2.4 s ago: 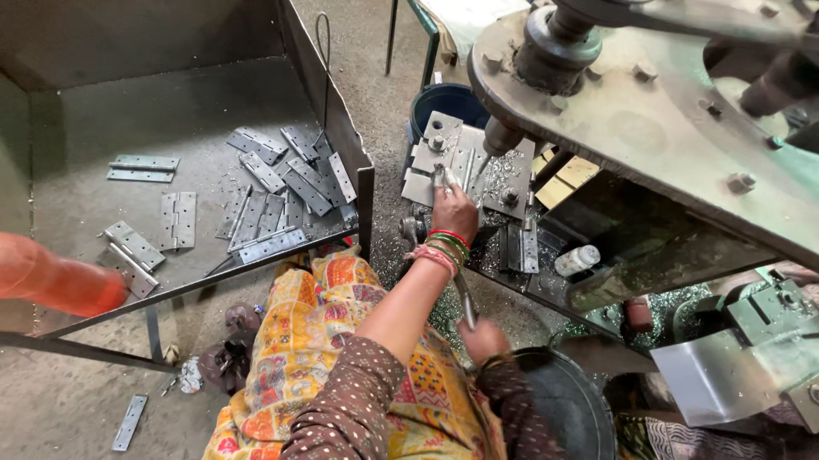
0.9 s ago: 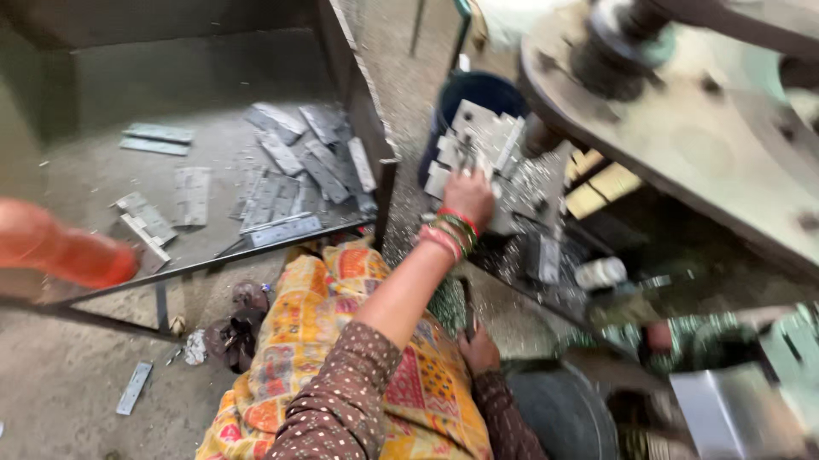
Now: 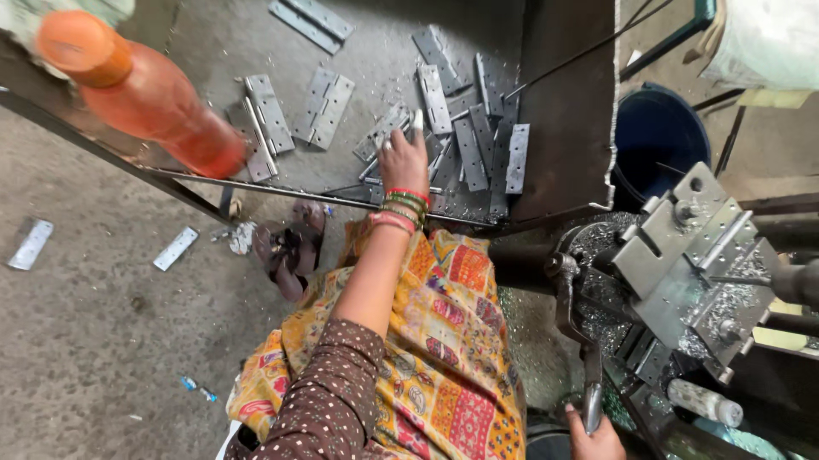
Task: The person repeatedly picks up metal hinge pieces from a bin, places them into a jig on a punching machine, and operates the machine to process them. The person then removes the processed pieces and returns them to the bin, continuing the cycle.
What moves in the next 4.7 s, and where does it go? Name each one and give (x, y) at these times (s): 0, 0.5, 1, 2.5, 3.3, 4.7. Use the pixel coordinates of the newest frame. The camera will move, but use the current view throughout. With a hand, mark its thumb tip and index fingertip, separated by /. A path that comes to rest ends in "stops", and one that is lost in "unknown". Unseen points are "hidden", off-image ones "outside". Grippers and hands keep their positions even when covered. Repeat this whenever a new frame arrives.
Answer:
steel butt hinge: (718, 239) (718, 239) (718, 239) (708, 217) (725, 223) hidden
steel butt hinge: (416, 151) (417, 152) (648, 285) (658, 271) (671, 275) (693, 235)
bent steel lever handle: (592, 383) (587, 391) (554, 364) (528, 345) (521, 339) (537, 347)
left hand: (412, 145)/(409, 131) (423, 162)/(418, 155) (610, 267)/(626, 247) (611, 282)/(609, 268) (616, 286)/(615, 269) (630, 252)/(629, 244)
right hand: (567, 408)/(583, 414) (564, 410)/(575, 426) (534, 376)/(547, 389) (512, 356)/(519, 360) (506, 348)/(516, 354) (516, 362)/(526, 376)

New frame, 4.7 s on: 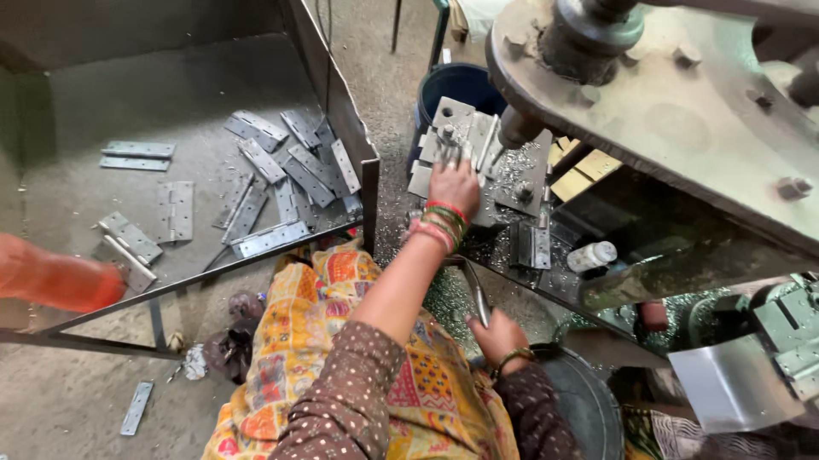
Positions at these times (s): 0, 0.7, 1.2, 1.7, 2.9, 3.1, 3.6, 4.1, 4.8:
steel butt hinge: (484, 144) (477, 179) (479, 180) (476, 191) (472, 174) (474, 176) (476, 166) (484, 144) (485, 132)
bent steel lever handle: (480, 300) (478, 298) (477, 294) (477, 296) (462, 302) (473, 297) (464, 304) stops
left hand: (469, 182)/(469, 178) (465, 223)/(462, 215) (495, 206)/(492, 197) (468, 225)/(457, 205) (452, 199)/(451, 190) (461, 211)/(457, 199) (464, 202)/(462, 195) (471, 189)/(469, 182) (469, 184)/(468, 180)
right hand: (469, 323)/(488, 330) (467, 315)/(487, 325) (466, 313)/(484, 321) (465, 314)/(485, 325) (453, 317)/(466, 314) (464, 316)/(479, 324) (458, 319)/(473, 317) stops

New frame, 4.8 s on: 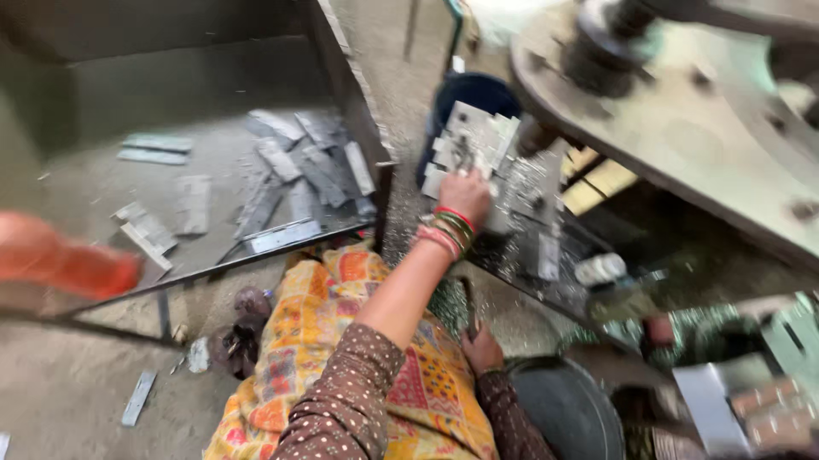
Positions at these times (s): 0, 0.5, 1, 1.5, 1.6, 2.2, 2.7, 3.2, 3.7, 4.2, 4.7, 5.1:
steel butt hinge: (276, 231) (273, 231) (258, 206) (259, 209) (258, 207) (256, 195) (252, 190) (461, 188) (488, 189) (485, 189) (490, 174) (490, 176)
steel butt hinge: (257, 204) (257, 204) (268, 190) (276, 191) (275, 189) (284, 207) (272, 204) (258, 200) stops
bent steel lever handle: (470, 310) (507, 302) (530, 311) (529, 313) (526, 312) (526, 313) (517, 316) (490, 308) (490, 302) (473, 310) (475, 312) (482, 304)
left hand: (480, 192)/(479, 188) (296, 229)/(293, 217) (288, 213)/(272, 202) (278, 213)/(269, 201) (278, 212)/(268, 200) (265, 213)/(257, 205) (270, 219)/(261, 200) (454, 201)/(441, 170) (480, 214)/(476, 203) (474, 221)/(471, 208) (479, 205)/(475, 196) (483, 201)/(473, 189)
right hand: (460, 328)/(471, 326) (496, 323)/(515, 336) (518, 338)/(533, 345) (518, 341)/(530, 349) (516, 340)/(529, 349) (515, 341)/(528, 350) (503, 336)/(524, 352) (478, 326)/(495, 334) (478, 319)/(498, 325) (466, 323)/(480, 322) (465, 327)/(478, 331) (472, 320)/(489, 327)

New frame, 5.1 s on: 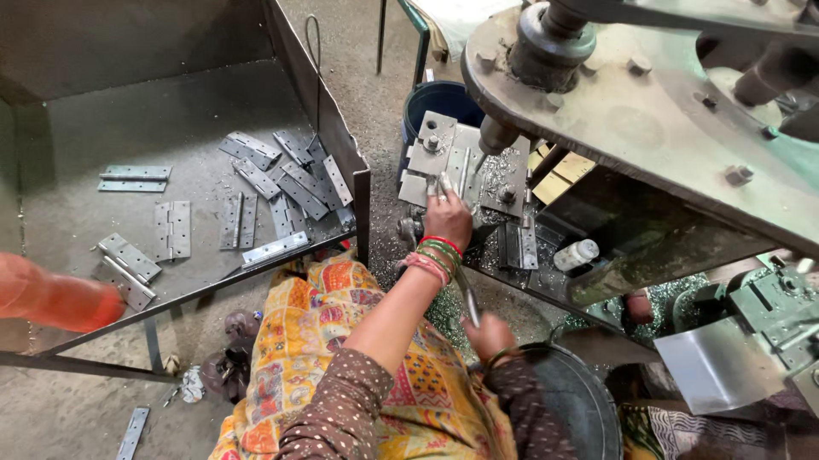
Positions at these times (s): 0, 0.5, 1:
steel butt hinge: (462, 176) (462, 171) (466, 159)

